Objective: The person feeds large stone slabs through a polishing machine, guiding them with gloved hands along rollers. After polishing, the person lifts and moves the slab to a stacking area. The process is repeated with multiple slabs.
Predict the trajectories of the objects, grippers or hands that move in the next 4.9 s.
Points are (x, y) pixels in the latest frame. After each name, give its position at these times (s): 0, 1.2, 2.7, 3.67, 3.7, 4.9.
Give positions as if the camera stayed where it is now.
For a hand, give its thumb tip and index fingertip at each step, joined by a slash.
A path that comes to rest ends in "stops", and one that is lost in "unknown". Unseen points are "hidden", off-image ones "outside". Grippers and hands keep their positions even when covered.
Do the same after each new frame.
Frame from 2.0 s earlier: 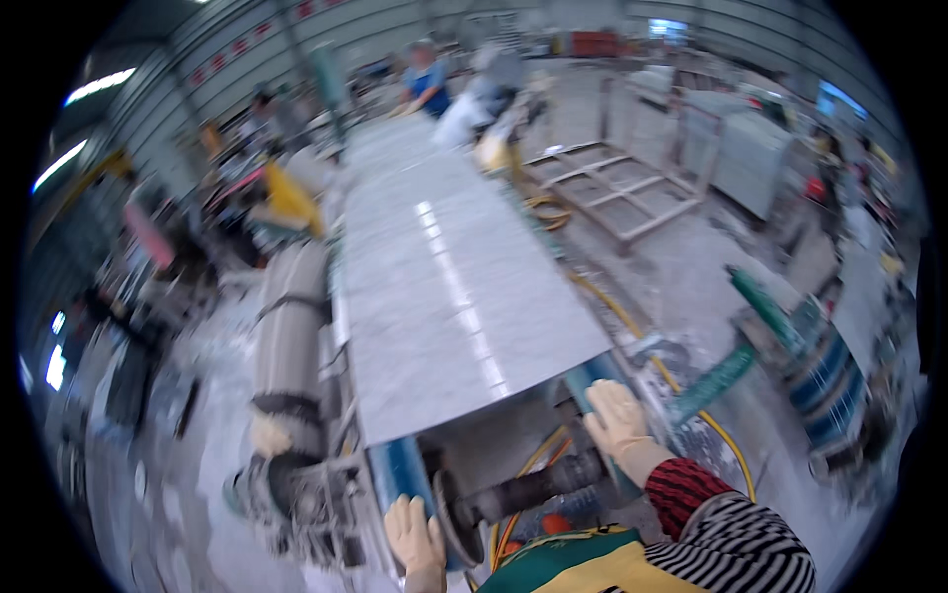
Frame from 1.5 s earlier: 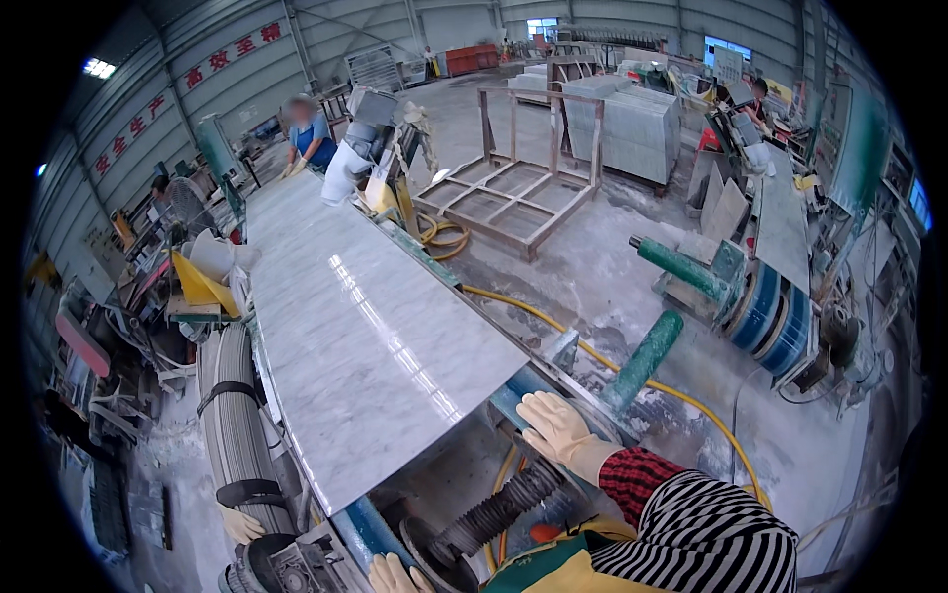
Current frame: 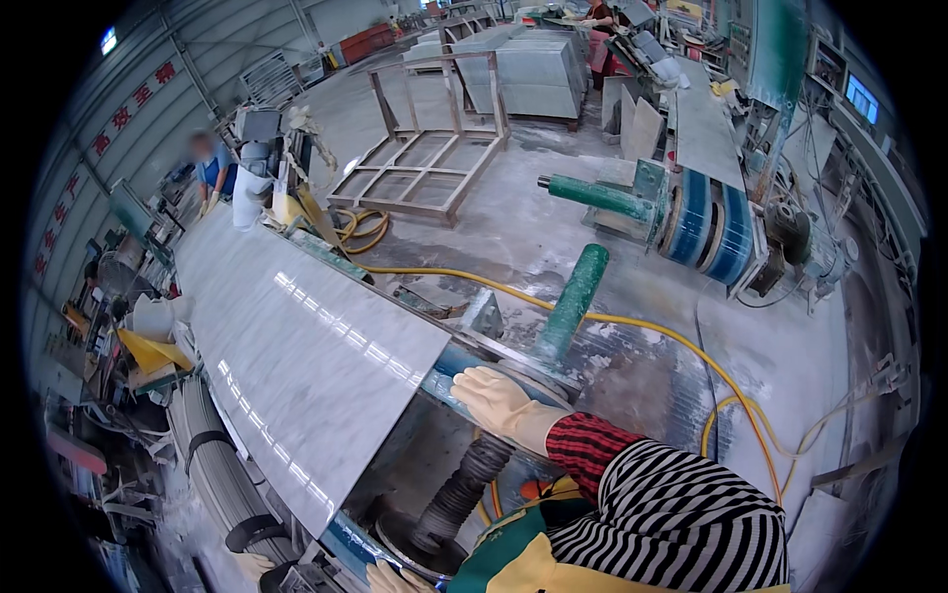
grey-white marble slab: (338, 394) (338, 394) (338, 394) (439, 467) (447, 468) (599, 289)
left hand: (400, 568)/(375, 560) (408, 572)/(382, 567) (429, 579)/(403, 572) (418, 547)/(392, 534) (415, 538)/(389, 524) (532, 368)/(519, 376)
right hand: (472, 404)/(461, 394) (478, 407)/(467, 398) (418, 460)/(416, 456) (494, 490)/(495, 492) (502, 495)/(503, 499) (670, 329)/(660, 319)

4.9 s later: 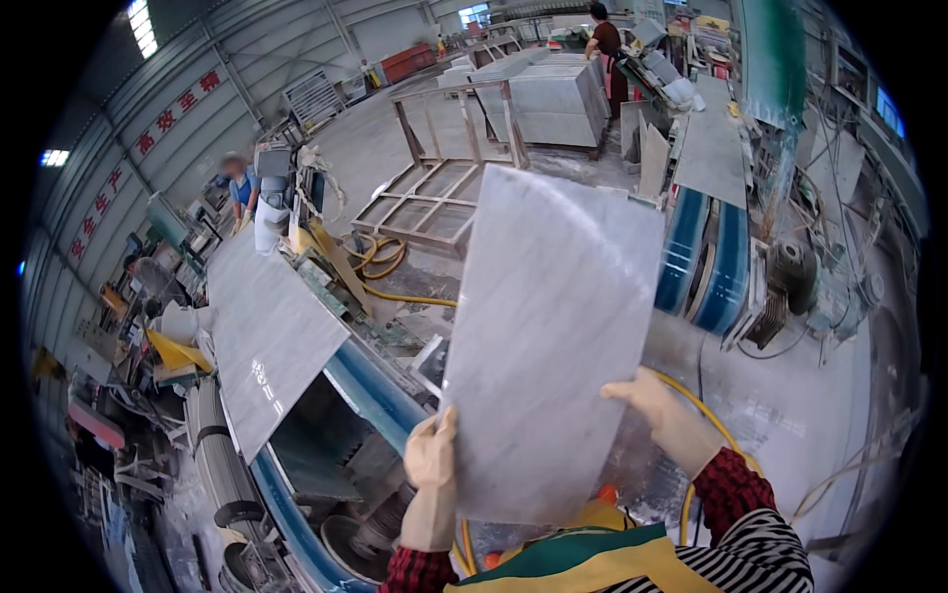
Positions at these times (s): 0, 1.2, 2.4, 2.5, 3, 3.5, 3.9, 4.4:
grey-white marble slab: (548, 341) (694, 244) (698, 239) (698, 235) (701, 233) (705, 227) (705, 219) (702, 214)
left hand: (447, 414)/(445, 419) (641, 272)/(637, 291) (653, 254)/(641, 272) (654, 257)/(641, 273) (662, 263)/(648, 273) (660, 256)/(650, 265) (650, 267)/(648, 272) (620, 305)/(621, 316)
right hand: (601, 393)/(600, 379) (729, 287)/(728, 280) (724, 312)/(723, 327) (725, 309)/(724, 325) (730, 313)/(730, 334) (744, 317)/(750, 327) (675, 289)/(674, 272) (645, 286)/(645, 274)

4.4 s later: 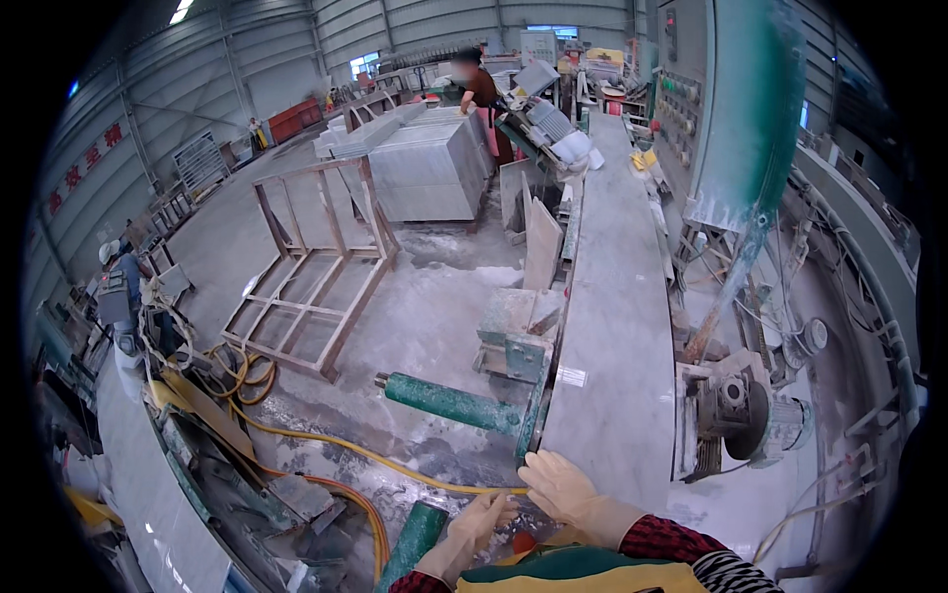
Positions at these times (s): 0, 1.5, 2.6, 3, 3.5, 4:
grey-white marble slab: (613, 408) (625, 438) (598, 427) stops
left hand: (505, 493)/(510, 495) outside outside outside outside outside
right hand: (533, 491)/(531, 478) (652, 467)/(647, 452) outside outside outside outside

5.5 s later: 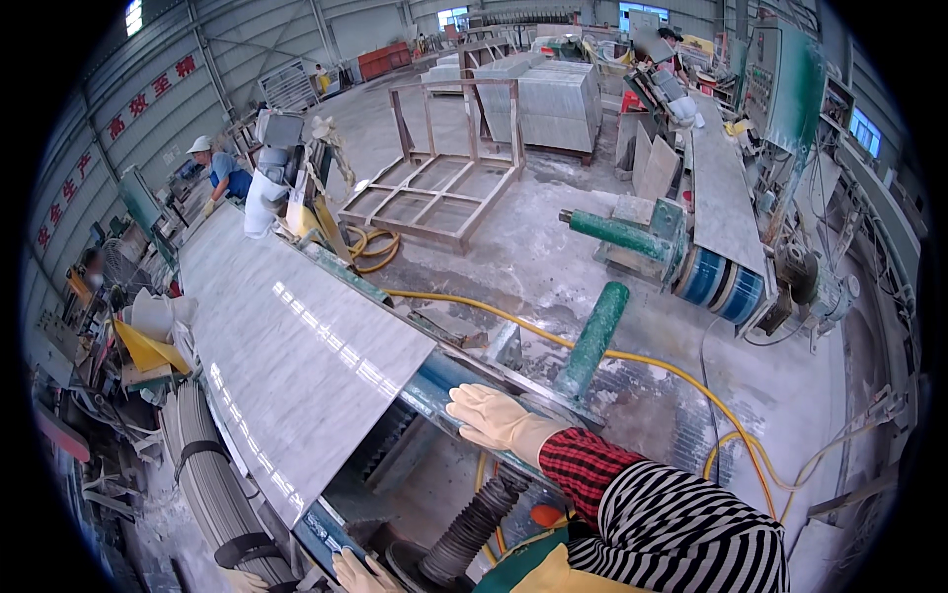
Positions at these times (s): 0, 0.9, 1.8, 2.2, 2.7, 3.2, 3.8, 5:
right hand: (464, 430)/(451, 407) (468, 433)/(456, 409) (472, 435)/(461, 414) (473, 437)/(462, 414) (476, 438)/(464, 415) (479, 439)/(466, 416) (483, 440)/(470, 419) (489, 444)/(476, 423)

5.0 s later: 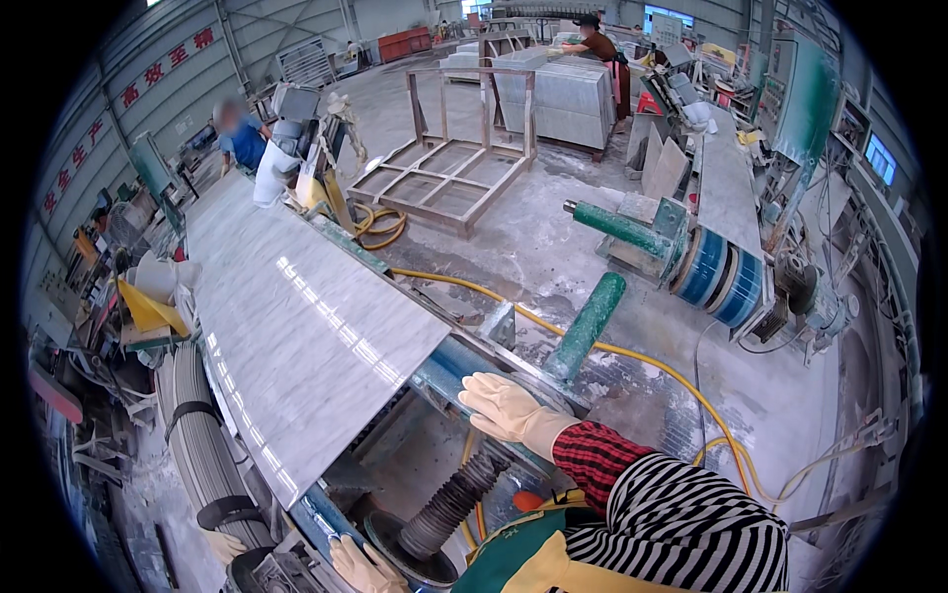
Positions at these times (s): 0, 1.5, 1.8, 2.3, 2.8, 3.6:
left hand: (363, 545)/(344, 536) (370, 553)/(350, 545) (371, 554)/(350, 546) (373, 555)/(353, 547) (373, 562)/(357, 552) (383, 562)/(360, 553)
right hand: (476, 418)/(465, 396) (481, 424)/(472, 401) (482, 426)/(472, 403) (486, 426)/(476, 404) (491, 428)/(480, 407) (495, 430)/(485, 408)

